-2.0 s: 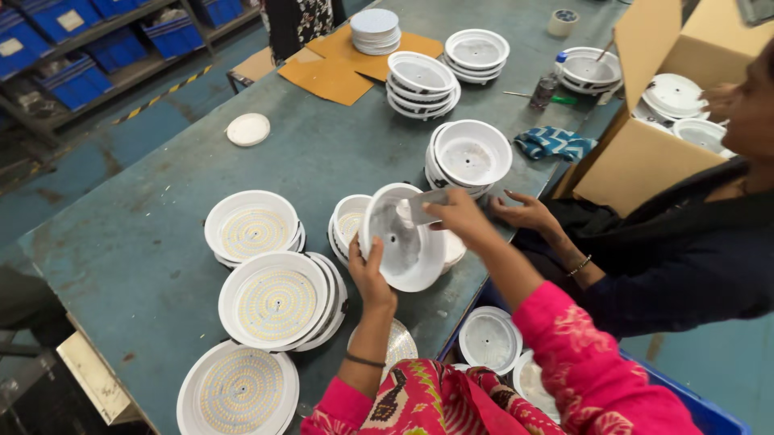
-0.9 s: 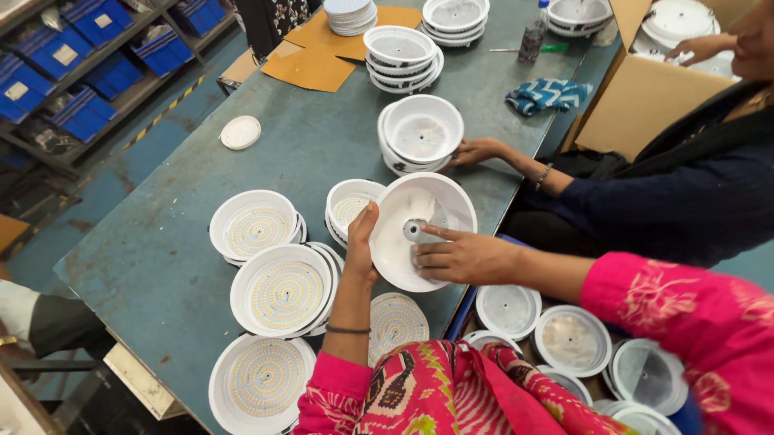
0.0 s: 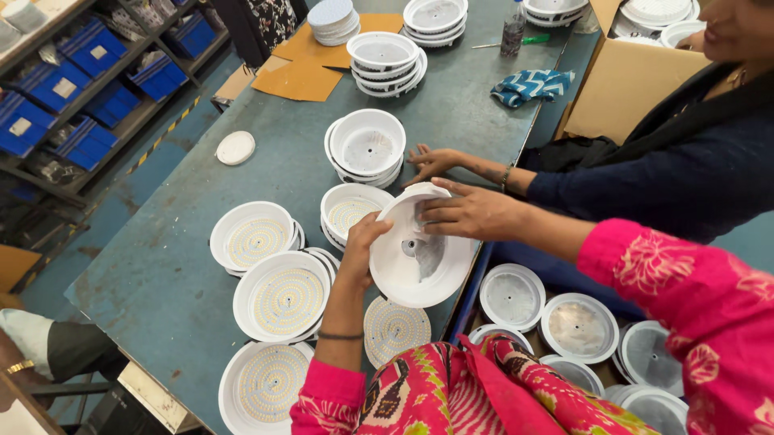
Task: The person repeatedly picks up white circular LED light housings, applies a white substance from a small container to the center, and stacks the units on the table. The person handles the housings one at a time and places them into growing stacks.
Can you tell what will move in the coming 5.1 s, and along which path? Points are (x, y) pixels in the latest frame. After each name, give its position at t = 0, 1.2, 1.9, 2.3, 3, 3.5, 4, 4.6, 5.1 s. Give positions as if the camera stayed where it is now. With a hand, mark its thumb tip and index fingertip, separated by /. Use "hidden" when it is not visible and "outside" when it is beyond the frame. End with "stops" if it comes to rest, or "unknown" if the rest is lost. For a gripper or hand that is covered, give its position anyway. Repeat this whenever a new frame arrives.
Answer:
metal scraper: (423, 215) (412, 223) (419, 292) (404, 326) (461, 285) (457, 305) (450, 302) (429, 308) (396, 352)
white round light housing: (421, 245) (403, 235) (399, 251) (388, 285) (269, 413) (273, 414) outside stops
round LED board: (397, 330) (397, 330) (397, 330) (397, 330) (397, 330) (397, 330) (404, 351) (399, 352) (390, 351)
left hand: (386, 222)/(396, 214) (383, 270)/(361, 235) (373, 283)/(354, 249) (379, 320)/(351, 287) (213, 423)/(215, 408) (225, 428)/outside (441, 377)/(414, 319) (366, 376)/(373, 303) (376, 382)/(367, 300)
right hand: (451, 229)/(423, 231) (432, 234)/(397, 218) (429, 300)/(401, 288) (409, 331)/(391, 312) (466, 286)/(450, 274) (462, 305)/(449, 296) (454, 301)/(444, 294) (428, 320)/(409, 304) (410, 361)/(377, 345)

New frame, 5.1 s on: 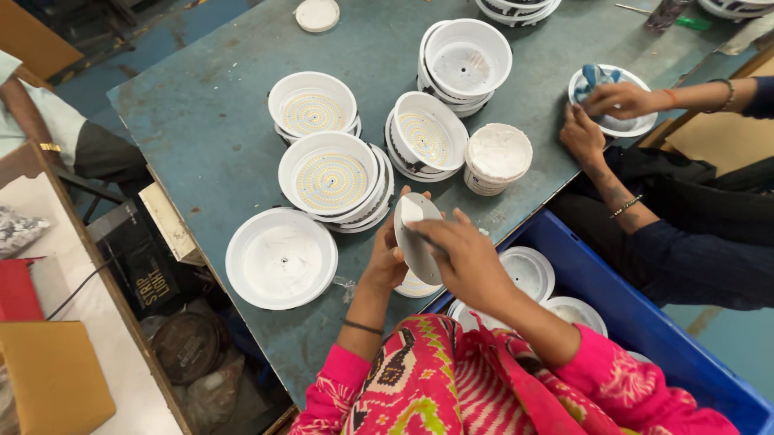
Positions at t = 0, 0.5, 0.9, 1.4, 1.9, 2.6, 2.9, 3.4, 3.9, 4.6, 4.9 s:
metal scraper: (427, 237) (449, 217) (450, 267) (448, 289) (454, 231) (455, 239) (473, 240) (495, 249) (569, 214) (598, 200) (538, 143)
round LED board: (418, 238) (429, 249) (426, 245) (423, 233) (428, 239) (430, 233) (433, 227) (411, 216) (289, 256) (280, 260) (276, 262)
left hand: (400, 254)/(410, 190) (401, 270)/(424, 194) (402, 269)/(420, 191) (402, 255)/(412, 180) (391, 252)/(423, 183) (395, 248)/(427, 177) (416, 260)/(421, 168) (405, 254)/(399, 161) (316, 281)/(298, 226) (406, 115)/(392, 106) (439, 56)/(427, 37)
right hand: (436, 250)/(414, 223) (457, 229)/(438, 207) (455, 267)/(430, 241) (447, 295)/(425, 271) (472, 253)/(442, 224) (472, 252)/(442, 228) (476, 252)/(462, 227) (494, 260)/(480, 236) (575, 222)/(567, 206) (598, 205)/(592, 187) (536, 152)/(529, 141)

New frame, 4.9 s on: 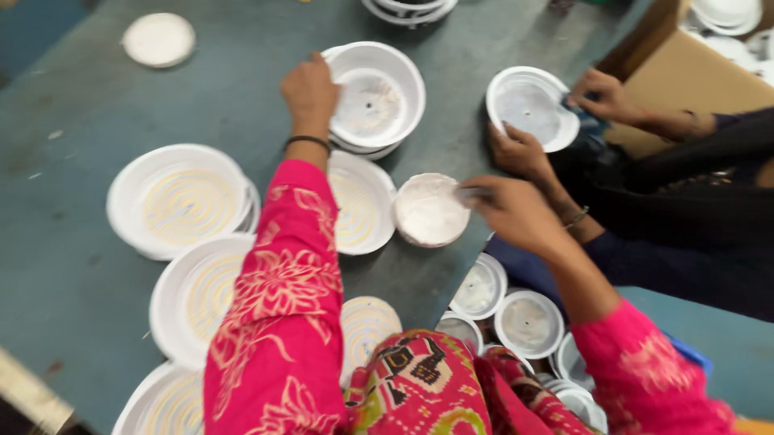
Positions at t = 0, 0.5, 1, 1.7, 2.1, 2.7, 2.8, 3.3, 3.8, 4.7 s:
metal scraper: (474, 193) (428, 211) (421, 210) (458, 217) (373, 320) (397, 335) (388, 324) (374, 349) (402, 298) (413, 365)
white round light housing: (373, 93) (360, 85) (245, 236) (378, 329) (394, 352) (376, 357) (374, 350) (396, 353) (402, 356) (409, 392)
left hand: (335, 81)/(314, 60) (334, 50)/(334, 39) (189, 278)/(199, 225) (339, 329)/(336, 299) (346, 357)/(353, 316) (344, 372)/(327, 328) (343, 367)/(327, 329) (351, 379)/(350, 332) (382, 402)/(355, 334) (329, 367)/(352, 333)
right hand: (475, 204)/(464, 191) (443, 223)/(443, 217) (418, 215)/(421, 211) (461, 223)/(445, 211) (410, 334)/(374, 330) (418, 341)/(395, 327) (413, 331)/(390, 312) (382, 357)/(357, 343) (398, 302)/(392, 282) (445, 403)/(410, 398)

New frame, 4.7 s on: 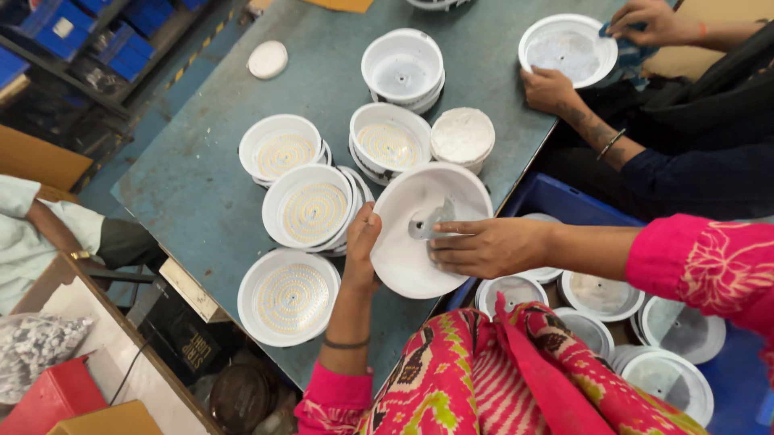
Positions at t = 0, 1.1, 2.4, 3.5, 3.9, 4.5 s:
metal scraper: (443, 236) (438, 223) (417, 230) (526, 201) (535, 215) (470, 154)
white round light housing: (431, 231) (429, 206) (400, 209) (291, 294) (272, 301) (272, 301)
left hand: (373, 216)/(393, 207) (390, 252)/(370, 214) (373, 241)/(368, 213) (256, 279)/(262, 280) (246, 308)/(220, 300) (449, 303)/(445, 248)
right hand: (472, 268)/(441, 261) (449, 247)/(429, 212) (448, 242)/(413, 227) (528, 207)/(520, 196) (540, 219)/(529, 211) (472, 153)/(479, 146)

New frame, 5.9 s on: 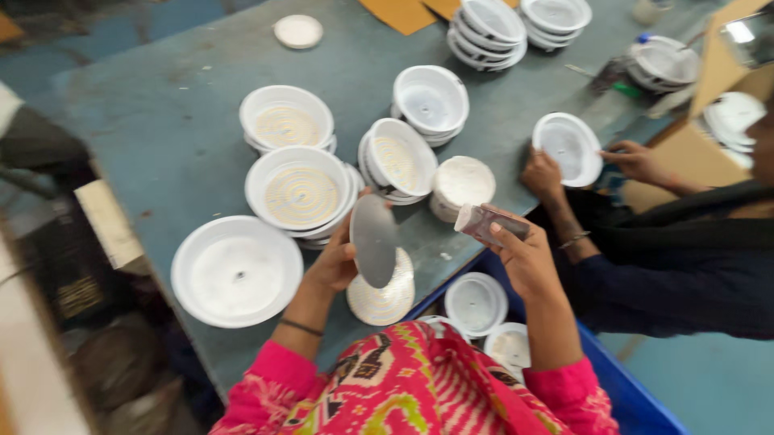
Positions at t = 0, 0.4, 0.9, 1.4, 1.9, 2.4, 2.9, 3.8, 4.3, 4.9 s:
metal scraper: (491, 225) (393, 243) (420, 239) (410, 257) (442, 250) (420, 267) (407, 283) (411, 275) (420, 279) (425, 309)
round LED board: (374, 240) (396, 251) (407, 265) (404, 257) (422, 257) (421, 253) (414, 245) (416, 247) (413, 250) (417, 219)
left hand: (363, 257)/(374, 197) (372, 269)/(387, 192) (376, 296)/(384, 202) (371, 272)/(383, 196) (382, 279)/(397, 196) (380, 277)/(398, 194) (376, 258)/(392, 185) (367, 260)/(390, 181) (386, 272)/(399, 181) (393, 261)/(379, 161)
right hand: (492, 228)/(482, 214) (401, 266)/(392, 228) (414, 244)/(407, 229) (401, 263)/(391, 238) (431, 255)/(425, 233) (419, 278)/(409, 243) (406, 296)/(394, 267) (428, 310)/(409, 271) (433, 294)/(408, 273) (414, 308)/(400, 284)

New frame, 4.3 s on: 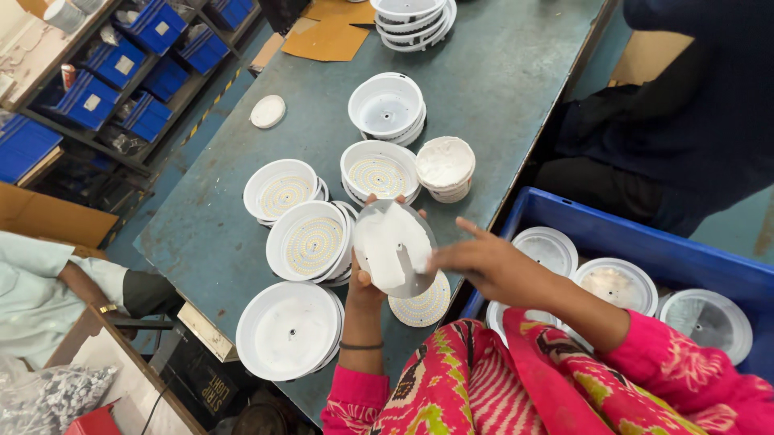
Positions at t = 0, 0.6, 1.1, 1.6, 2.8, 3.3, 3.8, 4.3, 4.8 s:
metal scraper: (440, 266) (452, 291) (573, 179) (565, 182) (503, 125) (461, 160) (468, 170) (475, 151) (421, 214)
round LED board: (394, 248) (389, 220) (304, 314) (305, 327) hidden (291, 332) stops
white round light housing: (386, 105) (386, 105) (386, 105) (386, 105) (302, 63) (331, 241) (396, 287) (382, 258) (427, 222)
left hand: (392, 276)/(379, 191) (398, 263)/(353, 185) (330, 343)/(314, 277) (342, 349)/(318, 323) (298, 110)/(282, 98) (309, 285)/(318, 260) (367, 314)/(386, 297) (359, 283)/(370, 263) (390, 228)/(408, 214)
right hand: (460, 273)/(424, 266) (442, 294)/(418, 279) (584, 190)/(573, 182) (566, 195)/(556, 178) (501, 131)/(493, 118) (471, 163)/(470, 161) (465, 169)/(471, 170) (473, 148)/(472, 145) (446, 221)/(414, 216)

